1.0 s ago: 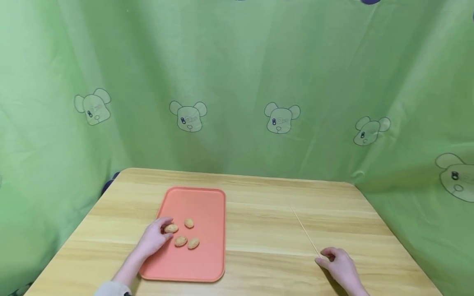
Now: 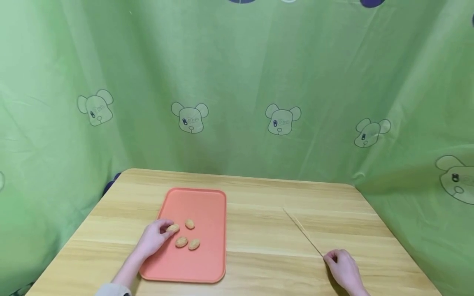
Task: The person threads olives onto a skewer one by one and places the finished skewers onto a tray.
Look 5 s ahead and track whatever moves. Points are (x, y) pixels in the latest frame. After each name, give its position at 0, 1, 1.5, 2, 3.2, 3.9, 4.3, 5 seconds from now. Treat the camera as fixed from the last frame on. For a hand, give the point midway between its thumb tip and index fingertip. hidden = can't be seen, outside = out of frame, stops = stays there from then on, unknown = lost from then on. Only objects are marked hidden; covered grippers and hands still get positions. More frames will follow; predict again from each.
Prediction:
thin wooden skewer: (310, 241) (306, 229) (293, 232) (273, 236) (253, 249) (255, 251) (255, 251) (257, 255)
tan olive: (173, 228) (180, 219) (191, 222) (200, 226) (207, 235) (209, 235) (209, 235) (215, 239)
left hand: (187, 226) (194, 217) (204, 220) (214, 225) (220, 231) (222, 231) (222, 233) (226, 237)
right hand: (336, 256) (335, 248) (325, 251) (310, 253) (302, 262) (302, 263) (301, 263) (296, 263)

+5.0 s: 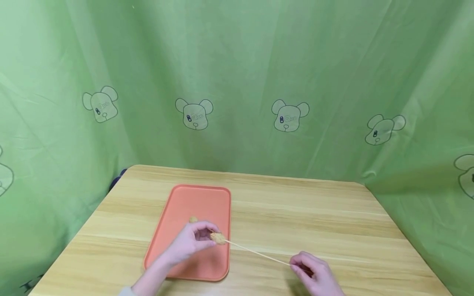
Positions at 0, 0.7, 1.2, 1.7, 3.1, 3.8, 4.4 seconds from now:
thin wooden skewer: (261, 255) (259, 251) (254, 248) (250, 249) (248, 246) (247, 246) (243, 245)
right hand: (301, 264) (304, 263) (304, 260) (298, 257) (298, 256) (296, 254) (292, 254)

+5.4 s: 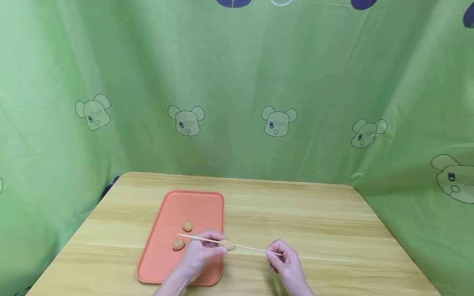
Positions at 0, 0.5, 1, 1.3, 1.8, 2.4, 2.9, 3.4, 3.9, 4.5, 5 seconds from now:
thin wooden skewer: (231, 244) (230, 245) (228, 244) (228, 244) (231, 243) (229, 244) (231, 246) (236, 240) (249, 239) (253, 241) (254, 241)
tan olive: (227, 245) (232, 246) (235, 248) (237, 248) (239, 247) (238, 249) (240, 250) (245, 246) (256, 244) (259, 246) (260, 247)
left hand: (237, 243) (241, 245) (245, 245) (247, 246) (250, 245) (248, 245) (250, 247) (246, 244) (208, 237) (190, 238) (196, 242)
right hand: (278, 251) (277, 252) (275, 251) (274, 252) (273, 254) (269, 254) (268, 253) (273, 251) (284, 251) (289, 252) (289, 253)

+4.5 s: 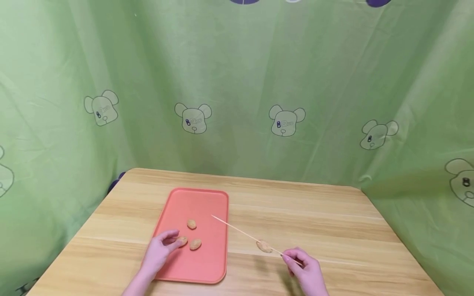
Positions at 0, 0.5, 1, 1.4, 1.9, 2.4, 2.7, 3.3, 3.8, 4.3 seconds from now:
thin wooden skewer: (258, 241) (259, 242) (257, 244) (261, 247) (259, 255) stops
tan olive: (264, 247) (265, 247) (263, 249) (268, 252) (270, 260) (270, 261) (271, 262) (270, 263) (268, 261) (267, 260)
tan olive: (182, 241) (185, 245) (185, 246) (190, 240) (200, 239) (204, 238) (206, 239) (209, 241) stops
left hand: (194, 235) (201, 240) (200, 243) (204, 238) (213, 237) (218, 236) (219, 235) (219, 240) stops
right hand: (294, 254) (294, 255) (294, 256) (298, 259) (302, 264) (302, 265) (302, 266) (301, 266) stops

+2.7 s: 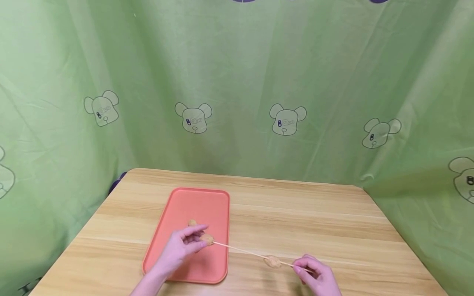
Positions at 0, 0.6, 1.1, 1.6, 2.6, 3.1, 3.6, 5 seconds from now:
thin wooden skewer: (261, 256) (260, 257) (258, 256) (257, 255) (256, 255) (255, 255) (253, 255) (250, 254)
tan olive: (273, 261) (271, 263) (269, 261) (268, 260) (267, 260) (266, 261) (264, 260) (261, 259)
tan olive: (207, 239) (209, 241) (210, 242) (211, 241) (214, 243) (216, 245) (216, 245) (221, 245)
left hand: (220, 235) (220, 240) (222, 240) (223, 240) (225, 242) (227, 243) (228, 243) (232, 244)
right hand: (304, 266) (302, 266) (301, 264) (300, 264) (299, 263) (297, 263) (295, 262) (292, 261)

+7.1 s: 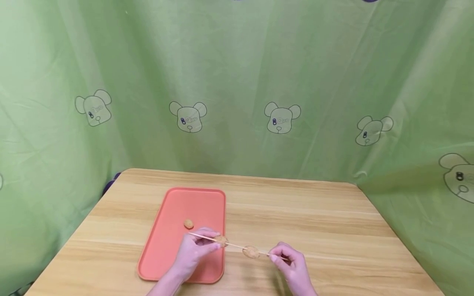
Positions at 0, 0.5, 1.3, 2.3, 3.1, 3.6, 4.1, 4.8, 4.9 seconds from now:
thin wooden skewer: (238, 247) (237, 247) (235, 246) (233, 245) (237, 250) (239, 248) (249, 240) (257, 247) (257, 248)
tan olive: (251, 252) (250, 252) (247, 251) (244, 250) (247, 254) (249, 254) (258, 246) (266, 254) (266, 254)
tan olive: (221, 241) (222, 242) (222, 242) (225, 243) (230, 247) (233, 247) (241, 238) (249, 244) (249, 246)
left hand: (232, 240) (233, 241) (234, 240) (236, 242) (241, 246) (242, 238) (219, 236) (206, 238) (207, 240)
right hand: (281, 254) (280, 254) (277, 252) (274, 252) (276, 256) (278, 257) (286, 251) (294, 258) (294, 258)

